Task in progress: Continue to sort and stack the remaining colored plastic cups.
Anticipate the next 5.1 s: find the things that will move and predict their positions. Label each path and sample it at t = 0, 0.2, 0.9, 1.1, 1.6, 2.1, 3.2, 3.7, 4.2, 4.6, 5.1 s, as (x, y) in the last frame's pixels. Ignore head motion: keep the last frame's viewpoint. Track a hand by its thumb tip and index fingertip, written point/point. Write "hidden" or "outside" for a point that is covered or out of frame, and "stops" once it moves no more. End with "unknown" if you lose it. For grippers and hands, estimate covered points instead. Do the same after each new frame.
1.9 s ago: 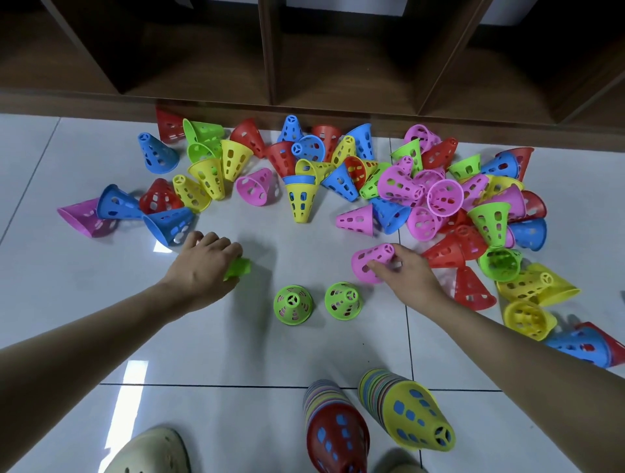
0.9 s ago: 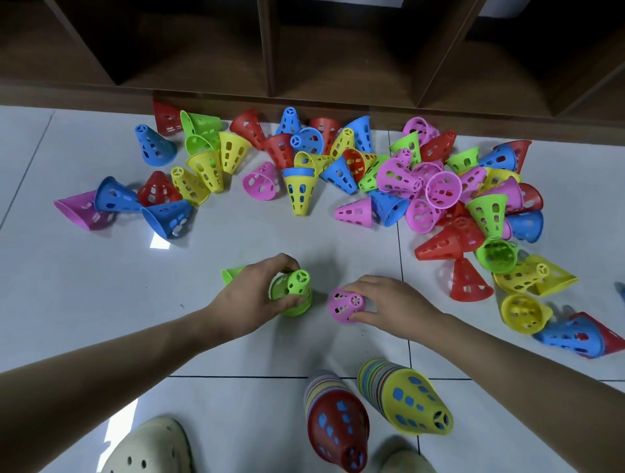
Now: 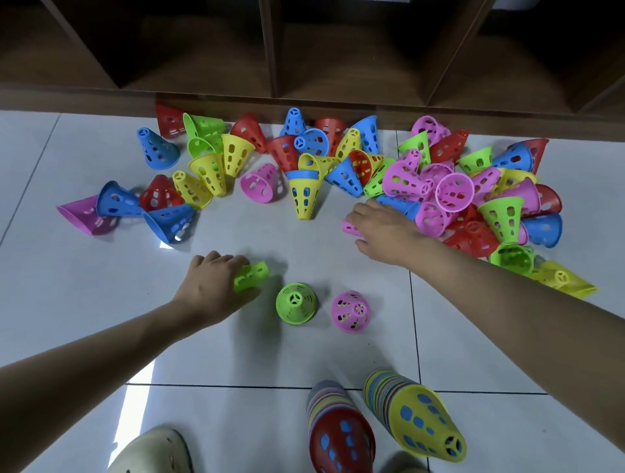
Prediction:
green plastic cone cup: (250, 276) (259, 266) (297, 309) (298, 312) (296, 313) (296, 313) (296, 313) hidden hidden hidden hidden
pink plastic cone cup: (352, 228) (363, 228) (377, 245) (375, 247) (368, 251) (367, 298) (320, 276) stops
blue plastic cone cup: (170, 222) (170, 222) (170, 222) (170, 222) (170, 222) (175, 218) (261, 267) (285, 296) (280, 289) stops
yellow plastic cone cup: (304, 197) (304, 197) (304, 197) (304, 197) (304, 197) (304, 197) (304, 197) (304, 197) (304, 195) (295, 209) (313, 234)
pink plastic cone cup: (86, 216) (86, 216) (86, 216) (86, 216) (86, 216) (86, 216) (86, 216) (86, 216) (86, 216) (88, 215) (132, 253)
blue plastic cone cup: (117, 201) (117, 201) (117, 201) (117, 201) (117, 201) (117, 201) (117, 201) (117, 201) (117, 201) (117, 201) (162, 235)
left hand: (261, 288)/(246, 268) (273, 269)/(256, 270) (302, 323)/(304, 293) (301, 327)/(304, 296) (277, 316)/(282, 289) (181, 254)/(181, 222) (278, 277)/(270, 255) (287, 310)/(288, 280) (134, 228)/(120, 203) (111, 225)/(72, 218) (153, 260)/(124, 265)
right hand: (358, 238)/(350, 217) (373, 242)/(366, 221) (379, 241)/(376, 223) (375, 249)/(378, 227) (359, 265)/(361, 246) (355, 315)/(353, 278) (317, 279)/(317, 247) (328, 216)/(306, 205) (323, 195)/(312, 195) (304, 218)/(299, 200) (308, 236)/(307, 213)

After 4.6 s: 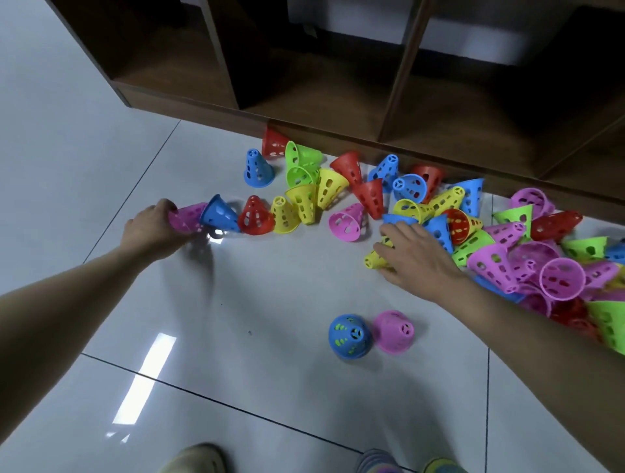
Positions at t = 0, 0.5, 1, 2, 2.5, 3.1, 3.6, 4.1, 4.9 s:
yellow plastic cone cup: (379, 257) (406, 294) (400, 334) (398, 339) (398, 339) (398, 339) (398, 339) hidden hidden
blue plastic cone cup: (398, 219) (398, 219) (398, 219) (398, 219) (386, 230) (391, 238) (424, 298) (400, 349) (385, 337)
pink plastic cone cup: (187, 218) (218, 263) (311, 280) (357, 344) (357, 344) (357, 344) (357, 344) (357, 344) hidden
blue plastic cone cup: (220, 215) (251, 254) (333, 267) (312, 264) (316, 286) (320, 326) (301, 351) (338, 327) (339, 321)
left hand: (210, 235)/(176, 219) (241, 278)/(210, 273) (324, 312)/(310, 287) (316, 339)/(337, 302) (318, 310)/(313, 274) (339, 323)/(310, 323) (314, 354)/(295, 342) (353, 341)/(351, 312) (340, 332)/(345, 307)
right hand: (388, 269)/(387, 249) (403, 297)/(404, 272) (407, 344)/(405, 322) (387, 282)/(397, 263) (372, 243)/(397, 238) (389, 250)/(391, 248) (436, 303)/(434, 289) (405, 361)/(402, 342) (398, 350)/(390, 323)

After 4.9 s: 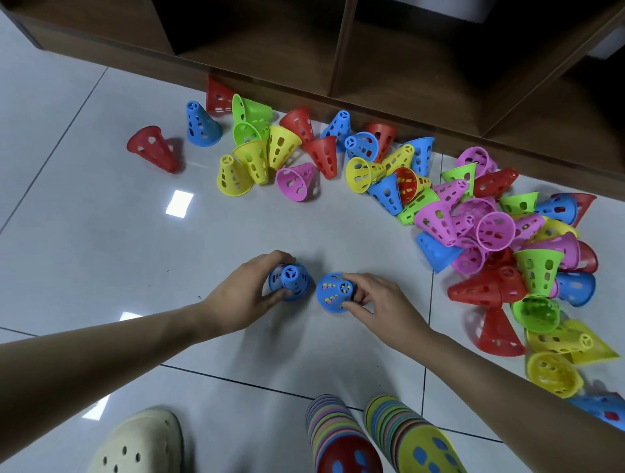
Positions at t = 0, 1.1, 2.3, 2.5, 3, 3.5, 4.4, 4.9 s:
red plastic cone cup: (152, 148) (168, 194) (263, 269) (263, 269) (263, 269) (263, 269) hidden hidden
pink plastic cone cup: (296, 181) (306, 197) (326, 287) (323, 286) (322, 284) (322, 284) (322, 284) hidden
yellow plastic cone cup: (232, 176) (232, 176) (232, 176) (232, 176) (234, 181) (273, 254) (282, 236) (284, 234)
pink plastic cone cup: (436, 222) (436, 222) (436, 222) (436, 222) (436, 222) (432, 216) (400, 213) (322, 274)
left hand: (288, 290)/(292, 265) (190, 207)/(185, 195) (258, 242)/(260, 247) (229, 203)/(221, 203) (240, 183)/(229, 173) (279, 257)/(277, 237) (285, 242)/(289, 218) (289, 242)/(290, 218)
right hand: (345, 304)/(338, 279) (303, 195)/(315, 173) (326, 298)/(330, 279) (325, 298)/(333, 281) (331, 259)/(342, 248) (422, 218)/(442, 201) (409, 217)/(420, 205) (335, 288)/(335, 268)

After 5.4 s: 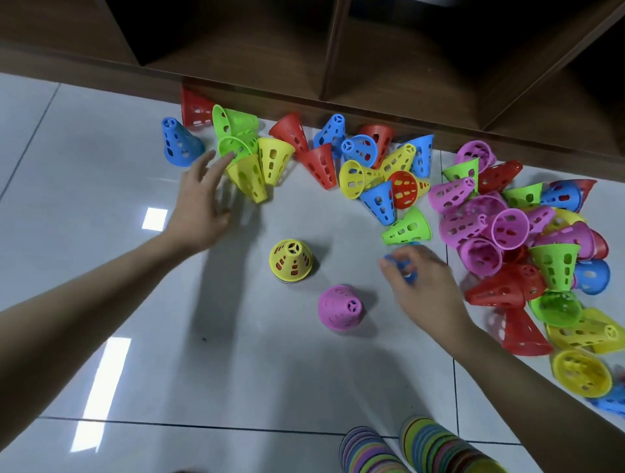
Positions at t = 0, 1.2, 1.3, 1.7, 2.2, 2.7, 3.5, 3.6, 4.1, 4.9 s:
blue plastic cone cup: (403, 267) (374, 291) (359, 305) (341, 307) (337, 304) (337, 304) (337, 304) (337, 304) hidden hidden
yellow plastic cone cup: (248, 177) (236, 239) (239, 231) (272, 236) (292, 259) (291, 260) (291, 260) (291, 260) (291, 260) (344, 259)
blue plastic cone cup: (379, 203) (379, 203) (379, 203) (379, 203) (379, 203) (382, 203) (367, 219) (377, 237) (338, 311) (337, 309)
green plastic cone cup: (236, 147) (236, 147) (236, 147) (236, 147) (236, 147) (231, 161) (232, 195) (231, 197) (234, 212) (306, 259)
left hand: (223, 211)/(229, 159) (252, 236)/(224, 246) (251, 229)/(230, 244) (280, 236)/(270, 230) (300, 272)/(293, 241) (238, 172)/(218, 131) (241, 201)/(213, 191) (245, 202)/(211, 197) (253, 223)/(239, 196) (315, 269)/(307, 236)
right hand: (383, 262)/(390, 261) (371, 286)/(373, 286) (355, 304)/(361, 294) (344, 318)/(344, 296) (369, 242)/(369, 243) (367, 212)/(391, 195) (380, 224)/(380, 218) (387, 243)/(387, 227) (347, 316)/(346, 307) (348, 281)/(355, 255)

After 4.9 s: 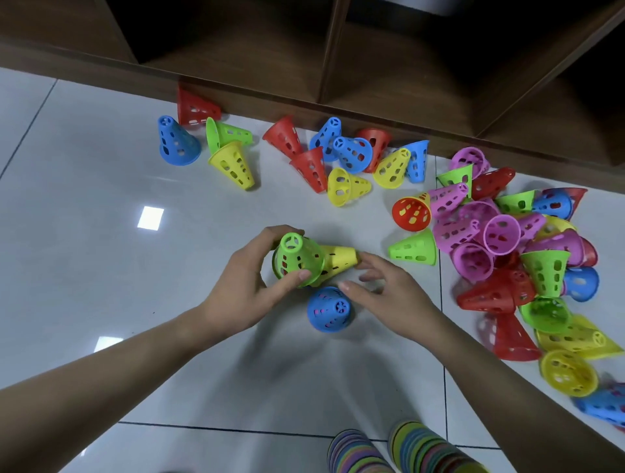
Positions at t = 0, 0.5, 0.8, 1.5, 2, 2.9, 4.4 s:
yellow plastic cone cup: (337, 260) (301, 275) hidden hidden hidden hidden hidden
green plastic cone cup: (297, 258) (269, 262) (278, 282) (279, 290) (279, 290) hidden hidden
green plastic cone cup: (415, 249) (415, 249) (415, 249) (404, 263) (356, 290) (323, 307) (323, 307)
yellow plastic cone cup: (232, 164) (232, 164) (232, 164) (232, 164) (237, 190) (279, 288) (277, 287)
yellow plastic cone cup: (347, 187) (347, 187) (347, 187) (347, 187) (347, 187) (347, 187) (346, 291)
blue plastic cone cup: (177, 142) (177, 142) (177, 142) (177, 142) (177, 142) (177, 142) (228, 235)
left hand: (307, 270)/(300, 237) (274, 271)/(266, 243) (284, 294)/(280, 259) (234, 190)/(235, 140) (231, 202)/(235, 167) (284, 305)/(287, 272) (236, 244)/(225, 220)
right hand: (340, 283)/(347, 256) (312, 275)/(312, 260) (325, 282)/(319, 272) (404, 277)/(406, 251) (344, 295)/(349, 270) (345, 239)/(358, 213) (361, 306)/(357, 281)

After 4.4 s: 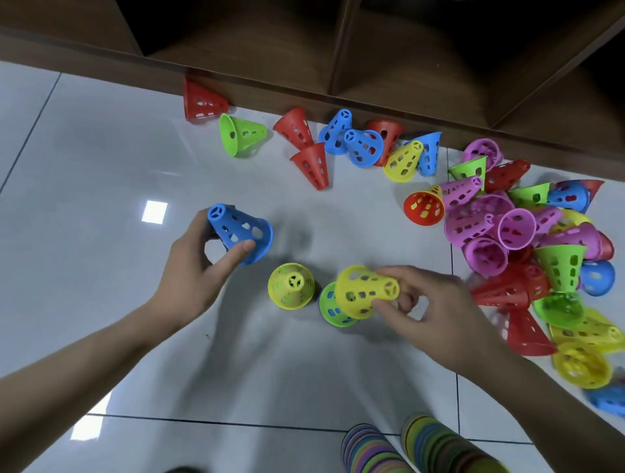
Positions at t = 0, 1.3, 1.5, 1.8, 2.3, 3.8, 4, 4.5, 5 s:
yellow plastic cone cup: (364, 291) (337, 297) (337, 297) (337, 297) (337, 297) hidden hidden hidden hidden
blue plastic cone cup: (241, 233) (291, 286) (291, 286) (291, 286) (291, 286) hidden hidden hidden hidden
green plastic cone cup: (240, 135) (247, 136) (242, 139) (236, 150) (249, 208) (293, 284) (293, 284) (293, 284) hidden
blue plastic cone cup: (363, 146) (359, 157) (360, 164) (359, 240) (348, 299) (342, 280) (342, 280) (342, 280) hidden
red plastic cone cup: (312, 165) (312, 165) (312, 165) (312, 165) (312, 165) (328, 165) (345, 184) (384, 279) (349, 285)
red plastic cone cup: (203, 101) (203, 101) (203, 101) (203, 101) (203, 101) (208, 111) (215, 128) (279, 243) (294, 278)
left hand: (249, 242)/(237, 217) (249, 152)/(237, 126) (251, 157)/(231, 142) (239, 168)/(221, 142) (266, 222)/(254, 205) (233, 117)/(205, 84) (240, 134)/(210, 129) (296, 270)/(287, 226) (294, 269)/(299, 238)
right hand: (378, 305)/(373, 279) (358, 158)/(367, 135) (358, 167)/(368, 146) (364, 252)/(372, 226) (352, 318)/(353, 283) (328, 180)/(330, 169) (350, 204)/(348, 187) (391, 289)/(391, 262) (379, 259)/(385, 251)

